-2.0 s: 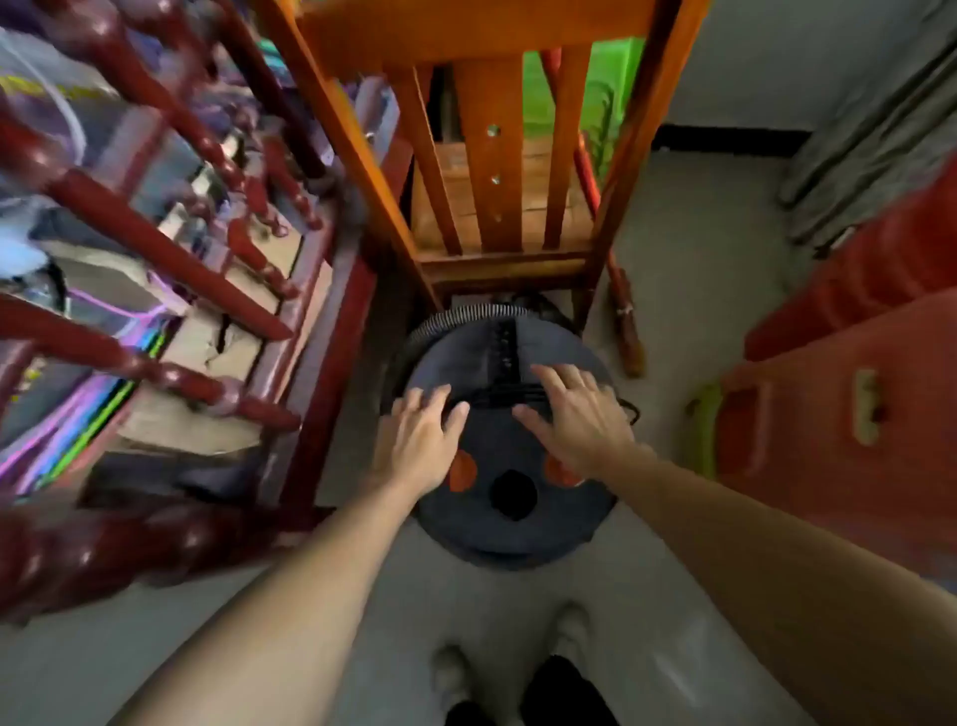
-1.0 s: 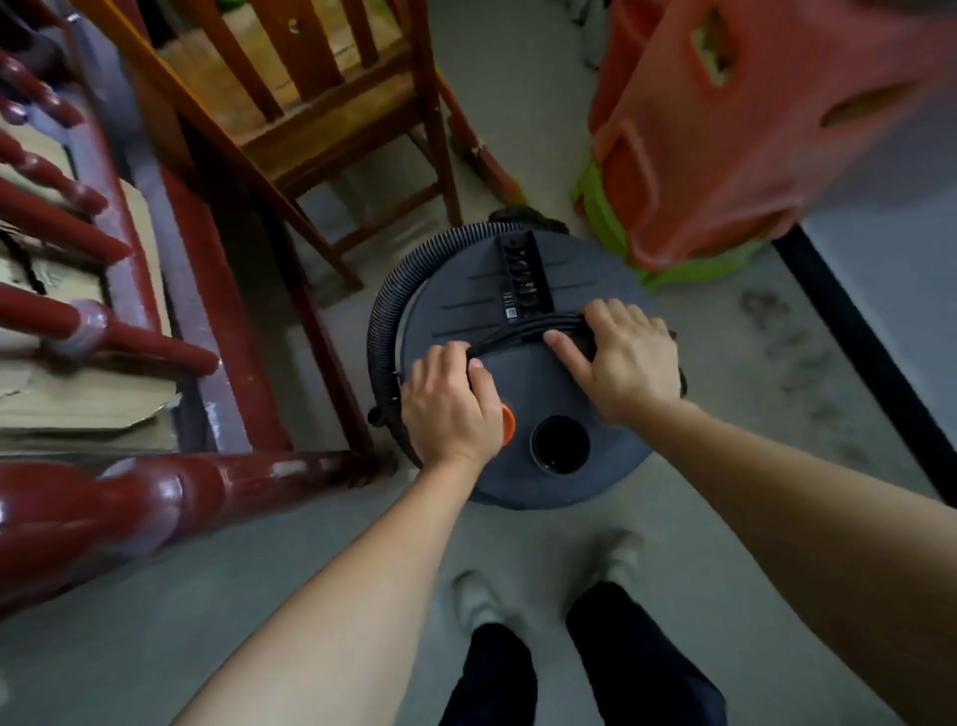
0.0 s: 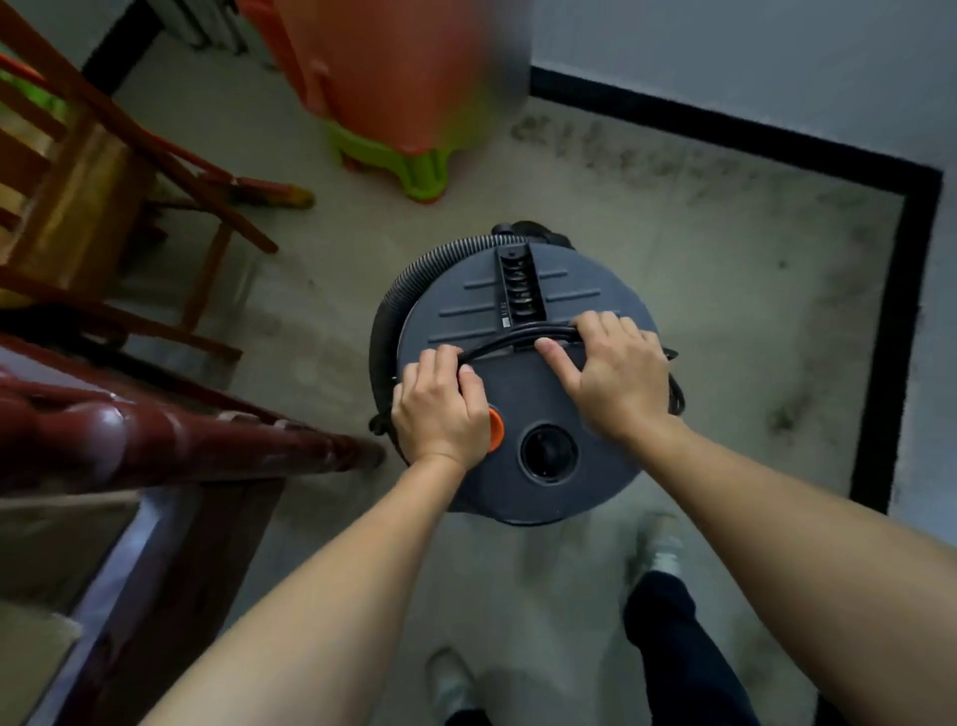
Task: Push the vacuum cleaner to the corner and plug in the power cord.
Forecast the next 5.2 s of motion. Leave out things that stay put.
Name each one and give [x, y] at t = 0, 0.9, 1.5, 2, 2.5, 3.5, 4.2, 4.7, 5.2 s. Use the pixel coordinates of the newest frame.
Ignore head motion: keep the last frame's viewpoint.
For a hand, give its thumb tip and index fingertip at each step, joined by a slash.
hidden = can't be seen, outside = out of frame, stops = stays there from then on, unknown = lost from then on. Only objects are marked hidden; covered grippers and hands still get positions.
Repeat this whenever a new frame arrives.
gray canister vacuum cleaner: [526, 382] [500, 710] outside outside stops
black power cord with plug: [520, 335] outside outside outside outside hidden hidden hidden hidden
ribbed vacuum hose with black and orange nozzle: [422, 269] [400, 698] outside outside stops
left hand: [466, 369]/[462, 363] outside outside outside unknown
right hand: [547, 340]/[581, 341] outside outside outside outside unknown

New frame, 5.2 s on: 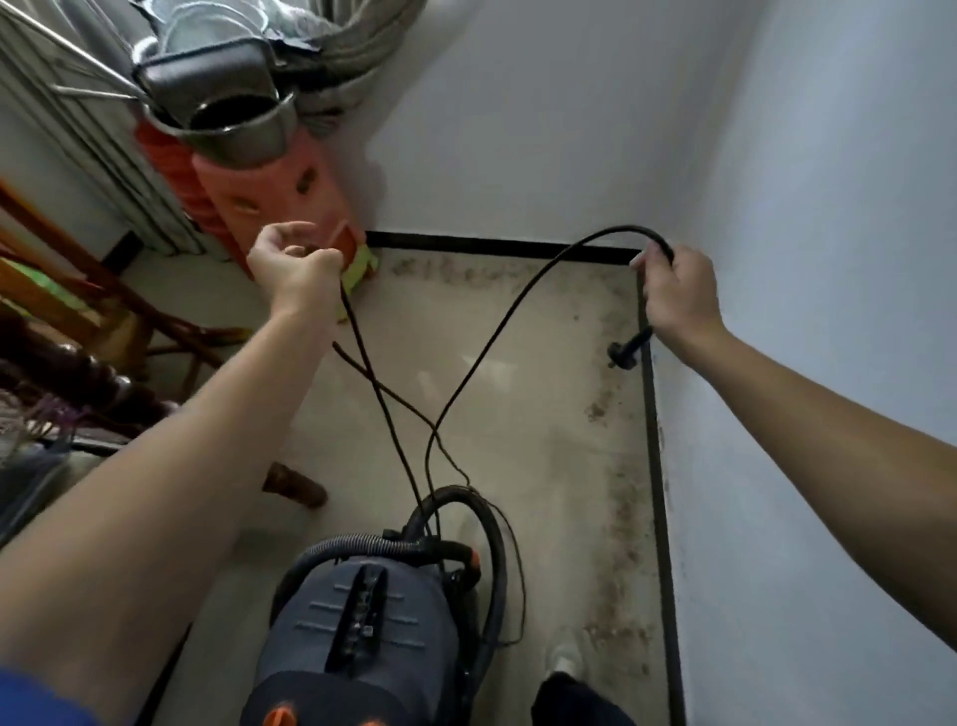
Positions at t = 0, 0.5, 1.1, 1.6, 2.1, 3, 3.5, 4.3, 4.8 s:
black power cord with plug: [456, 397] [420, 389] [449, 237] [515, 162] [527, 137] [595, 233] [611, 277] [617, 273] [580, 240]
left hand: [335, 263]/[317, 234] [302, 350]/[286, 344] [457, 227]/[430, 216] [511, 112]/[524, 139] [561, 74]/[558, 85] [577, 219]/[568, 221] [595, 265]/[594, 269] [602, 257]/[601, 261] [573, 218]/[571, 221]
right hand: [653, 244]/[633, 269] [492, 235]/[492, 237] [470, 52]/[464, 50] [562, 17]/[564, 30] [625, 96]/[624, 106] [652, 249]/[645, 246] [666, 287]/[662, 289] [674, 289]/[669, 291] [634, 237]/[633, 246]

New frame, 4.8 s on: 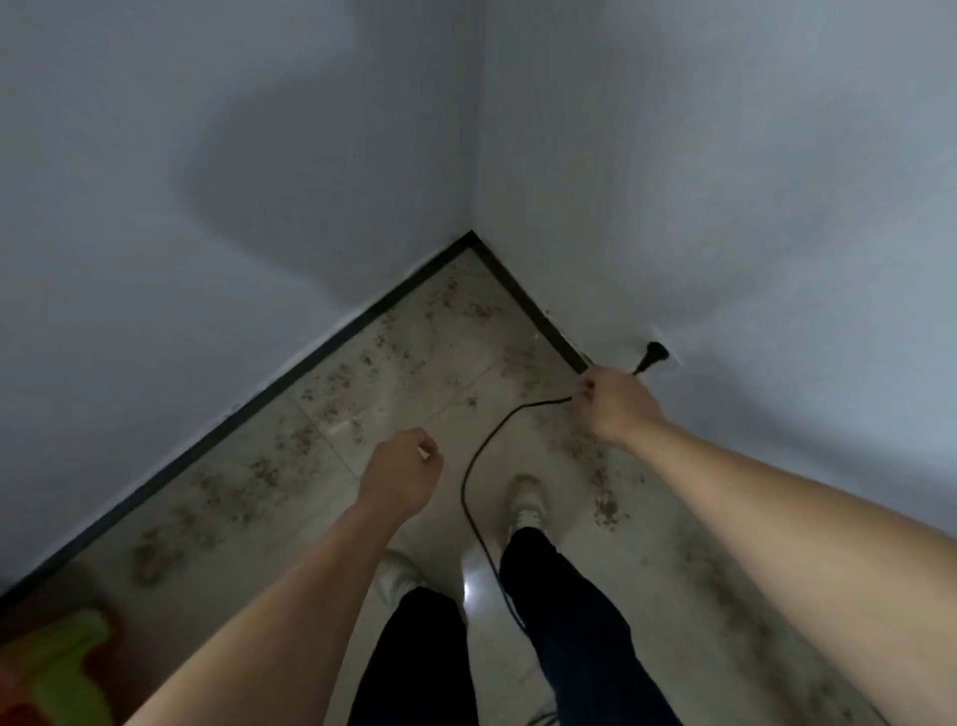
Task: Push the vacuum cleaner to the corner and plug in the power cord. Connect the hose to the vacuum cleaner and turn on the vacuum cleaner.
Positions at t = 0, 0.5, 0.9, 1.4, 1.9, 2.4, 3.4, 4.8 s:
black power cord with plug: [478, 457] outside stops
left hand: [437, 448]/[434, 451] outside outside outside outside outside outside outside
right hand: [580, 389]/[579, 391] [258, 702]/[259, 654] outside outside outside outside outside outside

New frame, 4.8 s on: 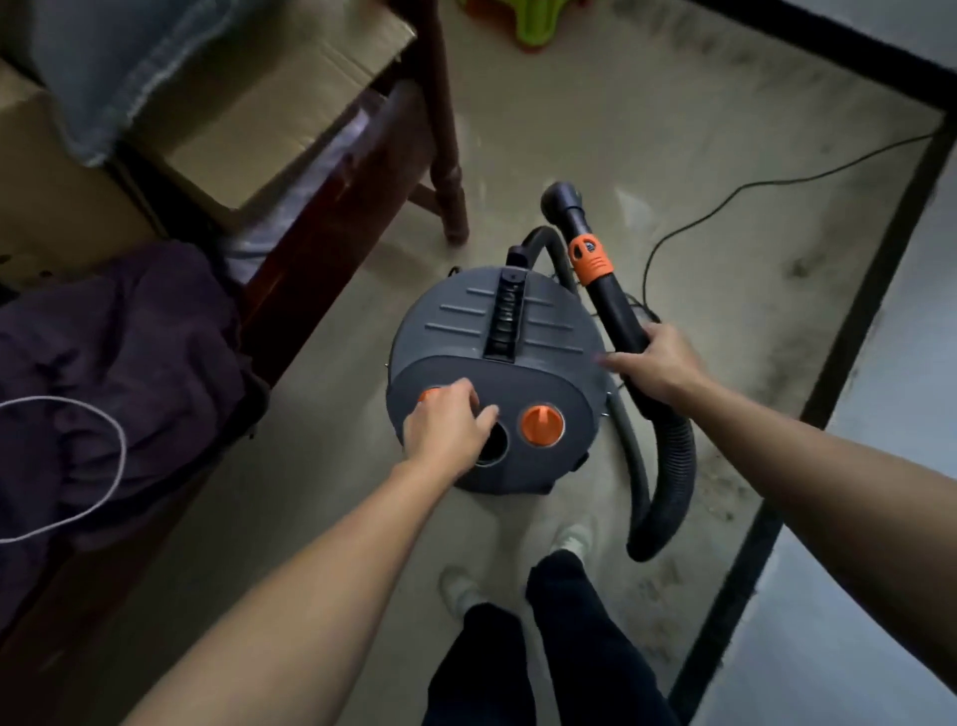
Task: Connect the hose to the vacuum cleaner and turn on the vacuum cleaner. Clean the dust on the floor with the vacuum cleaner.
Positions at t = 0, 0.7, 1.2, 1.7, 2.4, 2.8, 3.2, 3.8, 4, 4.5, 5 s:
ribbed vacuum hose with black and orange nozzle: [665, 412] [613, 410] [627, 423] [638, 436] [858, 351] outside outside outside outside outside outside
left hand: [489, 401]/[469, 406] [442, 406]/[431, 402] [559, 425]/[531, 415] [530, 425]/[537, 411] [641, 388]/[619, 371] [869, 295]/[825, 215] [891, 117]/[863, 93] outside outside outside [618, 31]/[617, 26]
right hand: [594, 358]/[620, 356] [560, 351]/[589, 351] [581, 362]/[605, 363] [585, 371]/[611, 383] [788, 262]/[811, 261] outside outside outside outside outside outside

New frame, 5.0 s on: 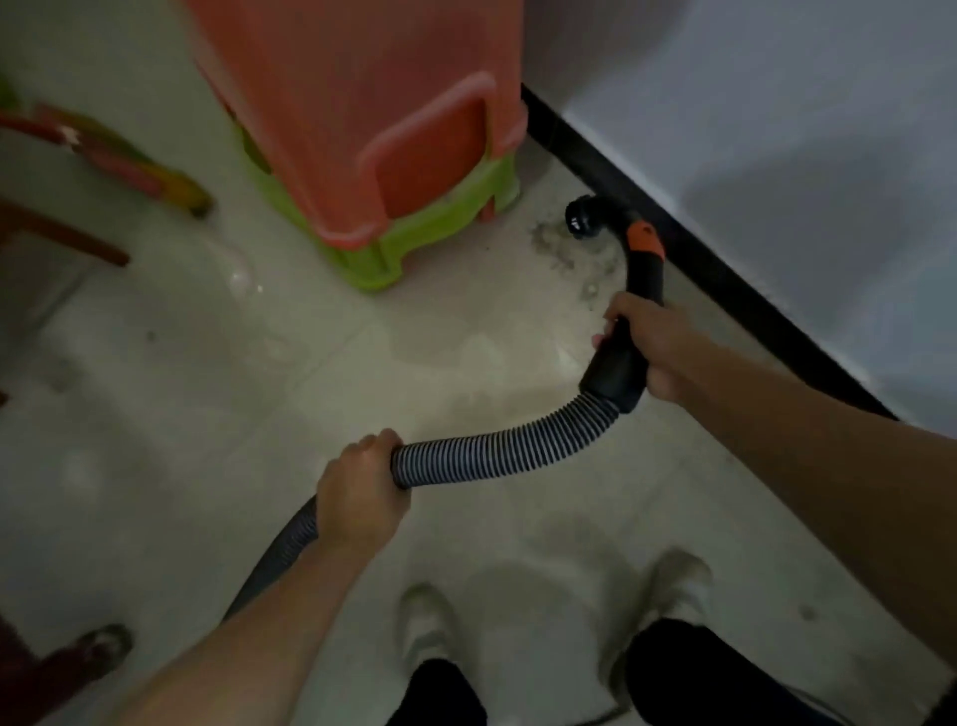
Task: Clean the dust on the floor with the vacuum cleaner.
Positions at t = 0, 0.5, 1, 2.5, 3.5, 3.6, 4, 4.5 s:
ribbed vacuum hose with black and orange nozzle: [546, 442] [538, 352] [540, 376] [483, 435] [562, 392] [564, 396] [565, 432] [561, 406]
left hand: [398, 475]/[398, 461] [459, 378]/[457, 375] [479, 401]/[470, 388] [407, 460]/[400, 443] [475, 399]/[475, 385] [476, 402]/[475, 388] [477, 415]/[473, 400] [478, 412]/[477, 385]
right hand: [601, 319]/[610, 317] [570, 259]/[575, 257] [566, 280]/[572, 270] [481, 343]/[487, 336] [606, 302]/[613, 294] [611, 312]/[617, 304] [609, 354]/[614, 348] [597, 317]/[603, 316]

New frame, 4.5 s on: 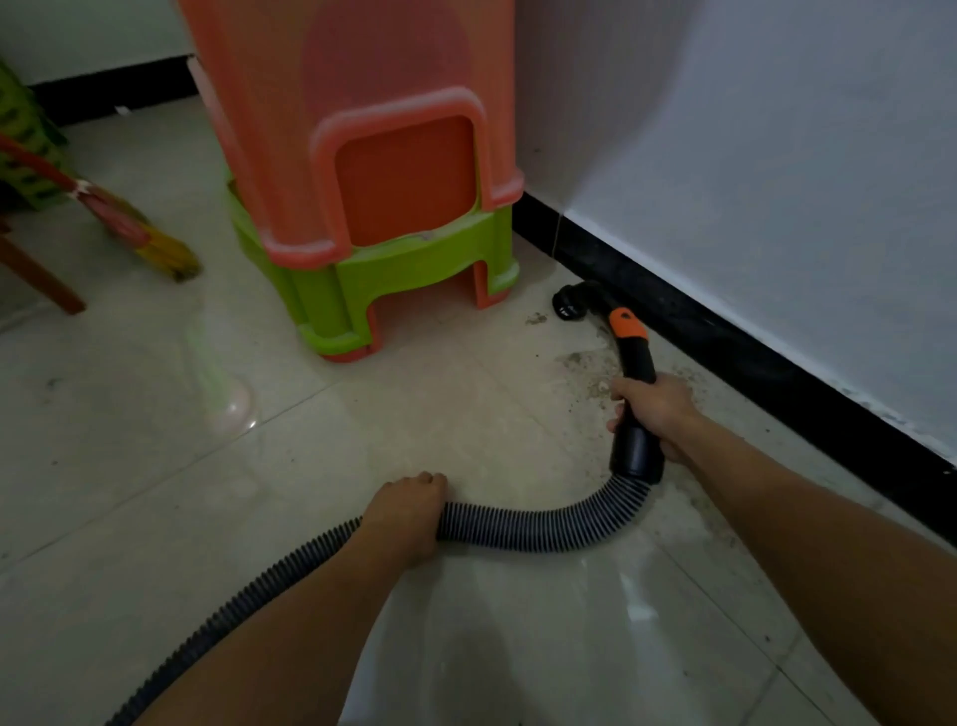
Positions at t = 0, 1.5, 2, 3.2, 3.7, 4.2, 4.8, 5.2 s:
ribbed vacuum hose with black and orange nozzle: [561, 528] [597, 586] [607, 574] [604, 633] [590, 634] [574, 547] [597, 605] [620, 668]
left hand: [434, 527]/[438, 485] [470, 545]/[473, 509] [476, 539]/[474, 495] [471, 602]/[465, 552] [461, 576]/[458, 530] [459, 562]/[467, 511] [467, 601]/[470, 509] [475, 645]/[472, 559]
right hand: [610, 394]/[618, 394] [678, 450]/[690, 453] [675, 449]/[684, 448] [679, 486]/[690, 480] [627, 484]/[635, 474] [615, 407]/[623, 399] [674, 468]/[682, 466] [675, 510]/[679, 502]

